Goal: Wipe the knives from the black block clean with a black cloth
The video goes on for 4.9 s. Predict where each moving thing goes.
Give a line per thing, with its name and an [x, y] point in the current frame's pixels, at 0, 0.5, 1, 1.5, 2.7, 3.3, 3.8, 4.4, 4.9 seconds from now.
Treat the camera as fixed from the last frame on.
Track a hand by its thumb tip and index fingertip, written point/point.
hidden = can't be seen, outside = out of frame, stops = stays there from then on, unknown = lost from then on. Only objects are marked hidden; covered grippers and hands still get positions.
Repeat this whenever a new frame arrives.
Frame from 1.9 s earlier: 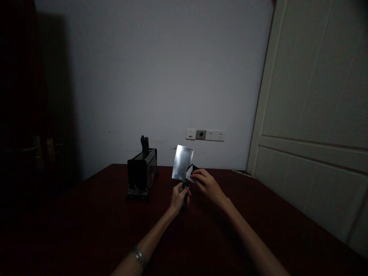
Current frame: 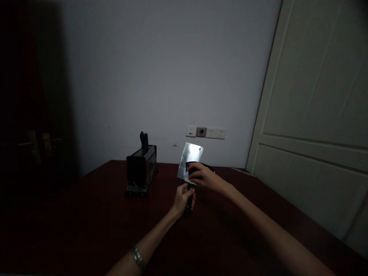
black-handled cleaver with hole in blade: [187, 167] [187, 167] [188, 170] [185, 167] [181, 165] [185, 165] [190, 165] [194, 158] [189, 149]
black cloth with white underside: [193, 169] [195, 168] [197, 175] [212, 193] [209, 199] stops
left hand: [195, 189]/[193, 191] [194, 188]/[192, 190] [194, 188]/[193, 190] [190, 184]/[189, 185] [188, 179]/[190, 180] [191, 181]/[193, 182] [192, 178]/[194, 189] [208, 178]/[216, 179] [204, 168]/[211, 169]
right hand: [191, 181]/[188, 182] [195, 181]/[193, 183] [197, 171]/[194, 170] [209, 184]/[207, 184] [184, 195]/[184, 198] [186, 193]/[184, 185] [197, 185]/[196, 189] [206, 181]/[205, 187] [213, 167]/[207, 187]

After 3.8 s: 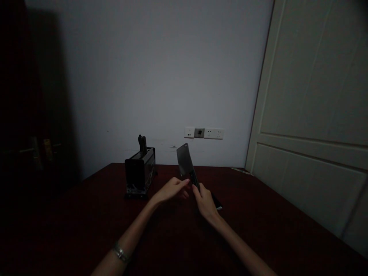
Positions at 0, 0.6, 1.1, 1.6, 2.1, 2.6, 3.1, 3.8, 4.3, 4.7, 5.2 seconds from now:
black-handled cleaver with hole in blade: [187, 166] [190, 160] [184, 152] [169, 133] [138, 114] [128, 125] [130, 134] [133, 135] [134, 136] [135, 139] [135, 142]
left hand: [189, 180]/[191, 191] [204, 179]/[211, 180] [199, 170]/[206, 171] [178, 125]/[178, 119] [141, 86]/[140, 85] [132, 101]/[131, 102] [135, 112]/[134, 112] [140, 115]/[139, 116] [142, 117]/[141, 118] [141, 124]/[141, 124] [140, 135]/[139, 136]
right hand: [194, 186]/[193, 190] [202, 182]/[201, 188] [207, 169]/[202, 188] [192, 169]/[188, 181] [166, 205]/[167, 194] stops

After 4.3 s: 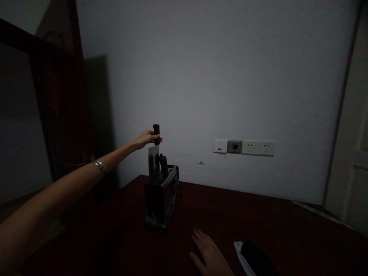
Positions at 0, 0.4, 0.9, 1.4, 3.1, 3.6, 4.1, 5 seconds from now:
black-handled cleaver with hole in blade: [154, 156] [155, 159] [155, 162] [157, 165] stops
left hand: [161, 136]/[162, 136] [161, 142]/[161, 142] [160, 155]/[160, 155] [161, 168]/[161, 168] unknown
right hand: [191, 256]/[192, 237] [191, 256]/[192, 237] [191, 258]/[192, 237] [192, 258]/[192, 237] [192, 261]/[193, 236] [178, 203]/[180, 191] [162, 169]/[170, 164] [161, 170]/[165, 169]

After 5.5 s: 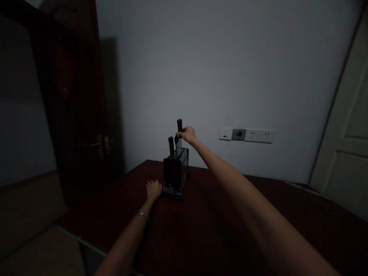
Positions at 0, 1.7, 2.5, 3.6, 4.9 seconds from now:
black-handled rectangular cleaver: [179, 140] [249, 177] [249, 192] [229, 175] [224, 179]
black cloth with white underside: [271, 223] [271, 223] [271, 223] [271, 223] [264, 210]
left hand: [160, 184]/[156, 184] [140, 176]/[142, 171] [233, 184]/[245, 203] [230, 179]/[235, 188] [216, 187]/[216, 196]
right hand: [177, 133]/[179, 134] [243, 164]/[243, 162] [253, 194]/[240, 183] [246, 208]/[242, 186] [266, 201]/[265, 205]

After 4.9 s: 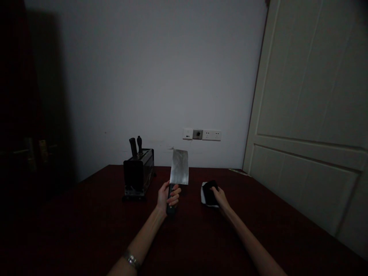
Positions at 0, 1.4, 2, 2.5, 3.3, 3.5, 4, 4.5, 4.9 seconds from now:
black-handled rectangular cleaver: [178, 173] [180, 171] [180, 170] [182, 176] [184, 177] [182, 172] [183, 177] [185, 179] [182, 174]
black cloth with white underside: [210, 194] [179, 170] [176, 176] [181, 157] [185, 159] [182, 179] [187, 167] [191, 161] [186, 186]
left hand: [172, 182]/[172, 190] [173, 181]/[174, 192] [172, 181]/[173, 193] [175, 183]/[176, 195] [176, 184]/[176, 197] stops
right hand: [211, 187]/[211, 189] [179, 178]/[172, 169] [176, 185]/[170, 173] [179, 162]/[175, 155] [183, 166]/[179, 158] [181, 185]/[174, 176] [185, 173]/[180, 165] [189, 162]/[185, 154] [186, 192]/[179, 183]

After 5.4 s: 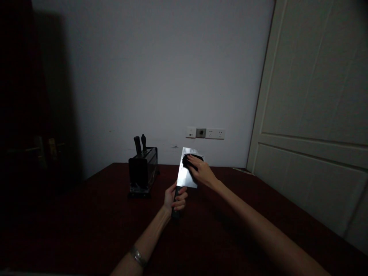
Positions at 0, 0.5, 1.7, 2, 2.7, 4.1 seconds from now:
black cloth with white underside: [191, 162] [191, 159] [189, 154] [181, 168] [184, 170] [196, 145]
right hand: [189, 168]/[183, 161] [190, 165]/[182, 159] [187, 158]/[182, 153] [182, 172]/[175, 164] [184, 175]/[177, 167] [200, 147]/[192, 138]

